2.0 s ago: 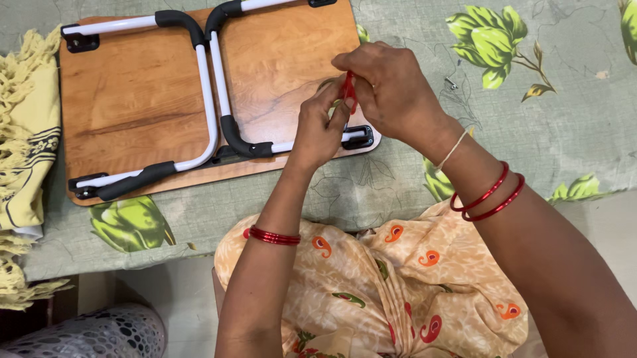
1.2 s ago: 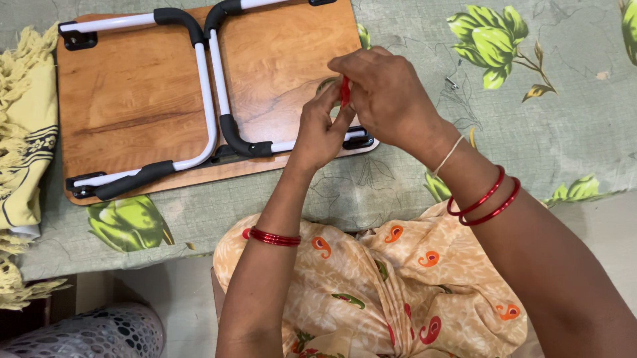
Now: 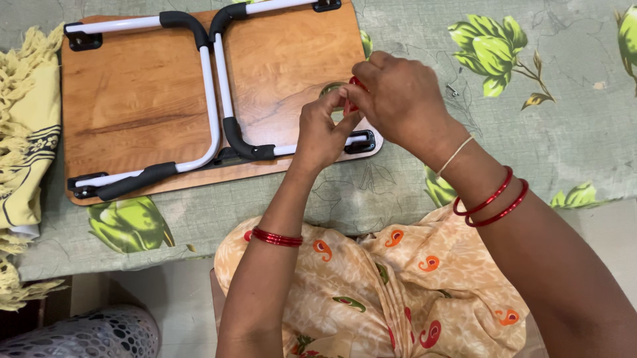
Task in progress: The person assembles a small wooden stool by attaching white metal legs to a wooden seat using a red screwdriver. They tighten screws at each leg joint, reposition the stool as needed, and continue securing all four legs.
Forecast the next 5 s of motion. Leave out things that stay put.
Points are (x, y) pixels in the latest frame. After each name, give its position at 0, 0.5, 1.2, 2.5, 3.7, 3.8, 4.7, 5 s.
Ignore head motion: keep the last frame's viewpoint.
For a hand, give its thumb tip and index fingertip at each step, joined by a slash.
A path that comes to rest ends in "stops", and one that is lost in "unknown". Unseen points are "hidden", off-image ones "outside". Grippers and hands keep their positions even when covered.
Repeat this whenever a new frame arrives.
red screwdriver: (352, 101) (357, 113) (336, 125) (353, 111) (353, 119) (354, 115) (397, 126) (393, 133)
wooden folding stool with white legs: (216, 93) (216, 93) (216, 93) (216, 93) (216, 93) (216, 93) (190, 105) (193, 111)
left hand: (359, 113)/(356, 96) (362, 124)/(361, 101) (344, 141)/(347, 121) (363, 123)/(361, 107) (361, 131)/(357, 110) (364, 127)/(358, 109) (323, 164)/(328, 165) (321, 168)/(324, 170)
right hand: (346, 89)/(361, 86) (367, 105)/(352, 91) (336, 126)/(322, 98) (357, 111)/(358, 97) (351, 119)/(354, 98) (351, 115)/(354, 92) (448, 119)/(448, 119) (438, 127)/(438, 128)

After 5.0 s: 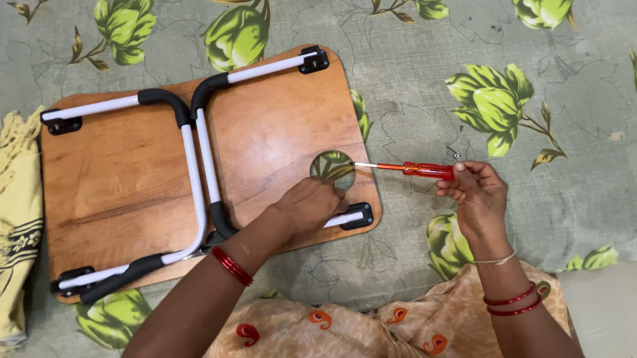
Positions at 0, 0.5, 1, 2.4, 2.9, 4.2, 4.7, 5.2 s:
red screwdriver: (410, 169) (409, 171) (359, 163) (339, 234) (338, 233) (318, 243) (315, 255) (312, 260)
wooden folding stool with white legs: (203, 169) (202, 165) (196, 168) (192, 197) stops
left hand: (336, 211)/(338, 211) (330, 218)/(335, 219) (322, 215)/(324, 211) (303, 255)/(313, 250) (303, 257)/(313, 251) (314, 252)/(326, 229) (316, 262)/(320, 242) (315, 269)/(324, 253)
right hand: (459, 166)/(459, 166) (458, 170)/(457, 172) (378, 191)/(381, 188) (356, 222)/(354, 196) (351, 220)/(351, 197) (318, 245)/(316, 216) (312, 251)/(316, 230) (305, 280)/(305, 243)

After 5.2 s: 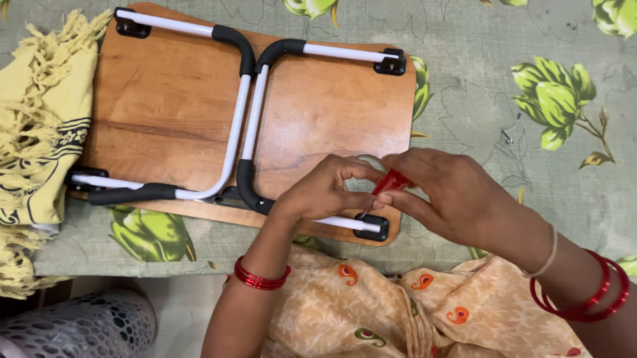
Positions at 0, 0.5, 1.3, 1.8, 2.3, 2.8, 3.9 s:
red screwdriver: (383, 190) (392, 192) (388, 188) (392, 194) (376, 193) (379, 201) (324, 183)
wooden folding stool with white legs: (248, 126) (248, 126) (248, 126) (248, 126) (248, 126) (248, 126) (277, 50)
left hand: (380, 203)/(390, 189) (387, 200)/(399, 184) (393, 190)/(387, 171) (393, 198)/(382, 174) (387, 196)/(375, 179) (354, 191)/(335, 158) (245, 106)/(219, 66)
right hand: (383, 202)/(385, 166) (408, 199)/(395, 184) (415, 188)/(391, 187) (399, 200)/(384, 178) (379, 190)/(390, 179) (378, 206)/(377, 179) (330, 193)/(333, 167)

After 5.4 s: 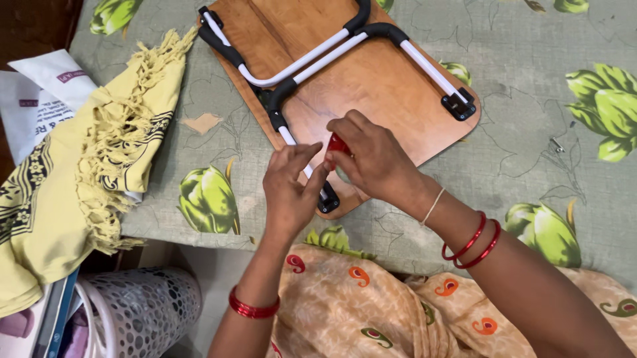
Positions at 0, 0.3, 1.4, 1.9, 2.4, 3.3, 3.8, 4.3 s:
red screwdriver: (332, 156) (333, 161) (334, 149) (329, 153) (331, 156) (454, 151) (541, 171) (550, 172)
left hand: (325, 168)/(319, 147) (325, 169)/(317, 148) (336, 160)/(337, 149) (333, 162)/(332, 154) (337, 163)/(329, 161) (379, 169)/(379, 150) (463, 161)/(462, 157) (479, 174)/(478, 159)
right hand: (331, 157)/(330, 127) (338, 152)/(338, 130) (328, 149)/(344, 138) (324, 154)/(334, 131) (344, 158)/(338, 146) (508, 133)/(504, 134) (617, 169)/(609, 172) (621, 186)/(612, 186)

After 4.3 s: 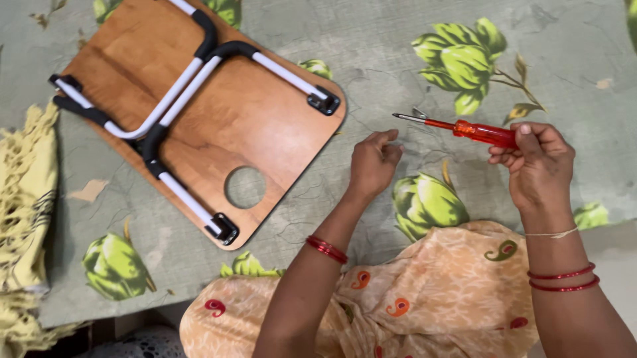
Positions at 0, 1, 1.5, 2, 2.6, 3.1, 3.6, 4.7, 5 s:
red screwdriver: (461, 128) (245, 160) (218, 188) (194, 205) (187, 204) (188, 197) (173, 214) (141, 223) (132, 227)
wooden folding stool with white legs: (188, 102) (116, 132) (105, 126) (138, 123) stops
left hand: (399, 148)/(396, 133) (213, 207)/(206, 198) (197, 222)/(165, 209) (203, 217)/(181, 203) (203, 216)/(180, 202) (202, 214)/(179, 201) (201, 216)/(178, 201) (154, 221)/(134, 201) (156, 221)/(136, 217)
right hand: (523, 126)/(517, 128) (274, 159)/(274, 157) (228, 166)/(228, 150) (194, 193)/(195, 168) (185, 188)/(187, 165) (185, 182)/(184, 159) (174, 208)/(169, 184) (128, 216)/(117, 200) (98, 232)/(112, 218)

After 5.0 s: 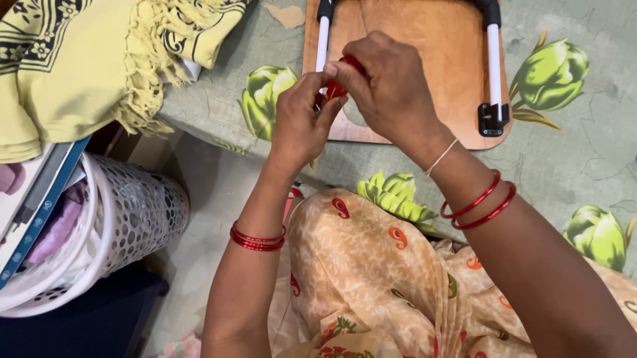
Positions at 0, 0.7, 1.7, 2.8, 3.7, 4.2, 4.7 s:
red screwdriver: (336, 86) (331, 85) (327, 86) (316, 90) (318, 96) (323, 96) (325, 92)
left hand: (344, 97)/(333, 80) (338, 91)/(328, 84) (337, 98)/(330, 67) (332, 98)/(323, 73) (335, 99)/(326, 71) (341, 105)/(328, 91) (341, 102)/(327, 90)
right hand: (328, 67)/(345, 64) (325, 81)/(341, 62) (340, 81)/(328, 63) (322, 85)/(315, 74) (324, 84)/(329, 81) (325, 97)/(334, 88) (329, 88)/(339, 85)

